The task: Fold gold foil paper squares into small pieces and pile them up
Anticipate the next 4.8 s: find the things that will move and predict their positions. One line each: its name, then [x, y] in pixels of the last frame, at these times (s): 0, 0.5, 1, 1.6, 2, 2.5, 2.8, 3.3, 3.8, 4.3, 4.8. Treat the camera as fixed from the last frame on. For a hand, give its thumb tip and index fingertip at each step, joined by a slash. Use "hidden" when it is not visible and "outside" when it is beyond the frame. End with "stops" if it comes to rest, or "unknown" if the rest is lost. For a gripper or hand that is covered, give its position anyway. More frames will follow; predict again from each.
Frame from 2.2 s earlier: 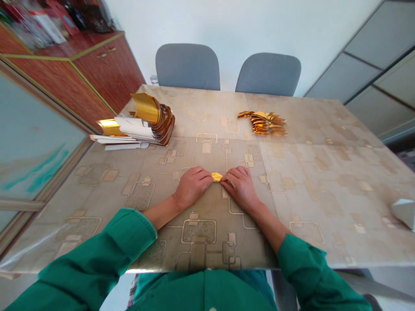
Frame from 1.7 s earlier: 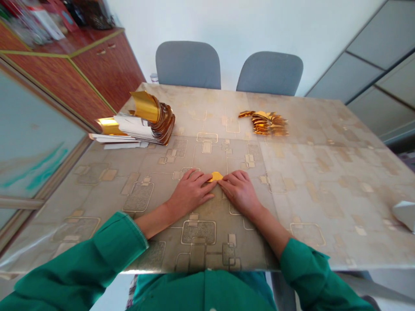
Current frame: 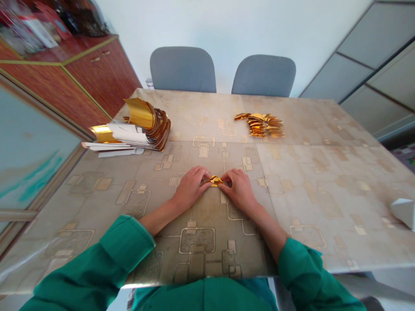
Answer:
left hand: [211, 182]/[209, 181] [214, 184]/[212, 180] [214, 185]/[213, 184] [213, 184]/[210, 184] [215, 183]/[216, 176] stops
right hand: [219, 183]/[222, 183] [216, 183]/[217, 186] [219, 181]/[219, 184] [221, 182]/[220, 179] [223, 176]/[225, 170] [216, 183]/[213, 172] [215, 184]/[212, 172] [216, 183]/[212, 171] [219, 183]/[214, 172] [219, 182]/[215, 177] [219, 181]/[215, 178]

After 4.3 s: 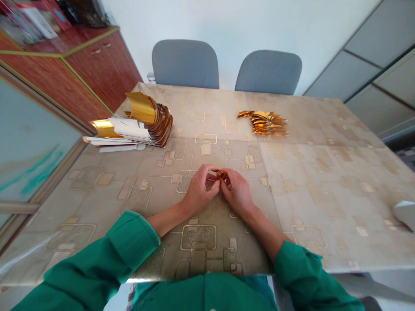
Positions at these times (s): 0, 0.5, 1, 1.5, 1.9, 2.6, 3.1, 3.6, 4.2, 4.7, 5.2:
left hand: [218, 182]/[218, 172] [219, 180]/[218, 171] [216, 177]/[217, 173] [211, 178]/[214, 176] [211, 180]/[213, 178] [212, 180]/[212, 179] [212, 178]/[213, 176] [212, 177]/[214, 176] [211, 182]/[212, 180] [214, 182]/[214, 178] [209, 179]/[210, 176]

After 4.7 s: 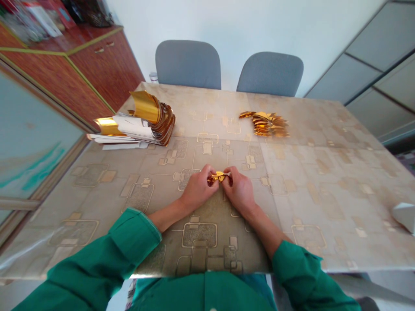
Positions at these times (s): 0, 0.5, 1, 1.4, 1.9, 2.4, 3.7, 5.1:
small folded gold foil piece: [220, 176] [218, 176] [219, 178] [222, 173] [262, 154] [282, 137] stops
left hand: [215, 181]/[215, 177] [210, 178]/[211, 175] [212, 181]/[216, 179] [213, 179]/[215, 171] [211, 177]/[214, 172] [210, 175]/[214, 174] [208, 177]/[214, 177] [148, 96]/[130, 94]
right hand: [228, 178]/[224, 174] [226, 179]/[222, 177] [227, 178]/[223, 177] [231, 175]/[227, 174] [269, 153]/[266, 151] [290, 142]/[288, 139] [288, 140]/[292, 132] [253, 165]/[247, 163]

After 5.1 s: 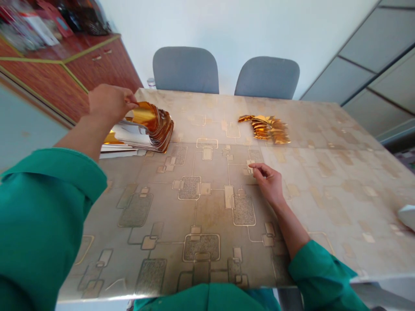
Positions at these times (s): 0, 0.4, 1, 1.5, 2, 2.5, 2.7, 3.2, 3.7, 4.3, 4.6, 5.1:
gold foil sheet with white back: [143, 114] [166, 131] [220, 169] [222, 203] [223, 189] stops
right hand: [254, 170]/[249, 168] [255, 170]/[248, 168] [242, 186]/[228, 181] [237, 191]/[229, 187] [232, 196]/[230, 194] [229, 187]/[235, 193] [229, 187]/[237, 193] [230, 186]/[237, 192] [229, 186]/[237, 188] [231, 206]/[225, 201] stops

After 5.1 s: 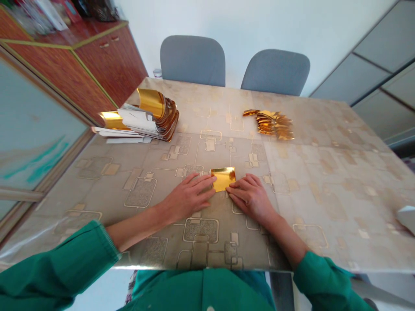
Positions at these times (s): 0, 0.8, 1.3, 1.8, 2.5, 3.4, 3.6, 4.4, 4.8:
left hand: [209, 203]/[216, 192] [220, 187]/[218, 187] [222, 193]/[219, 192] [222, 200]/[220, 191] [221, 193]/[219, 191] [217, 182]/[218, 173] [217, 180]/[218, 172] [216, 177]/[217, 173] [225, 200]/[226, 180]
right hand: [230, 193]/[226, 192] [230, 185]/[229, 187] [231, 190]/[227, 186] [226, 191]/[229, 186] [230, 198]/[228, 191] [230, 176]/[233, 178] [229, 175]/[234, 180] stops

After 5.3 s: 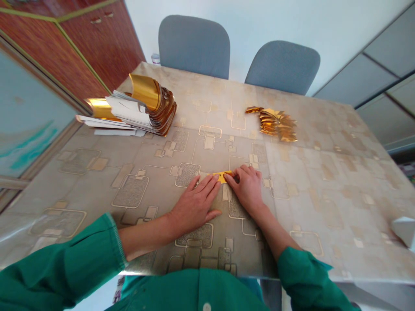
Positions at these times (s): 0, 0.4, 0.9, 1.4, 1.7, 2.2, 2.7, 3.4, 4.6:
left hand: [221, 211]/[221, 185] [220, 211]/[221, 185] [217, 208]/[219, 184] [209, 205]/[212, 184] [215, 195]/[219, 177] [214, 197]/[219, 179] [211, 194]/[217, 179] [213, 193]/[218, 179] [214, 175]/[217, 171]
right hand: [226, 173]/[232, 180] [230, 171]/[236, 179] [226, 192]/[222, 183] [232, 191]/[227, 183] [228, 185]/[224, 178] [232, 178]/[232, 178] [235, 176]/[236, 179] [231, 174]/[235, 179] [232, 175]/[231, 171]

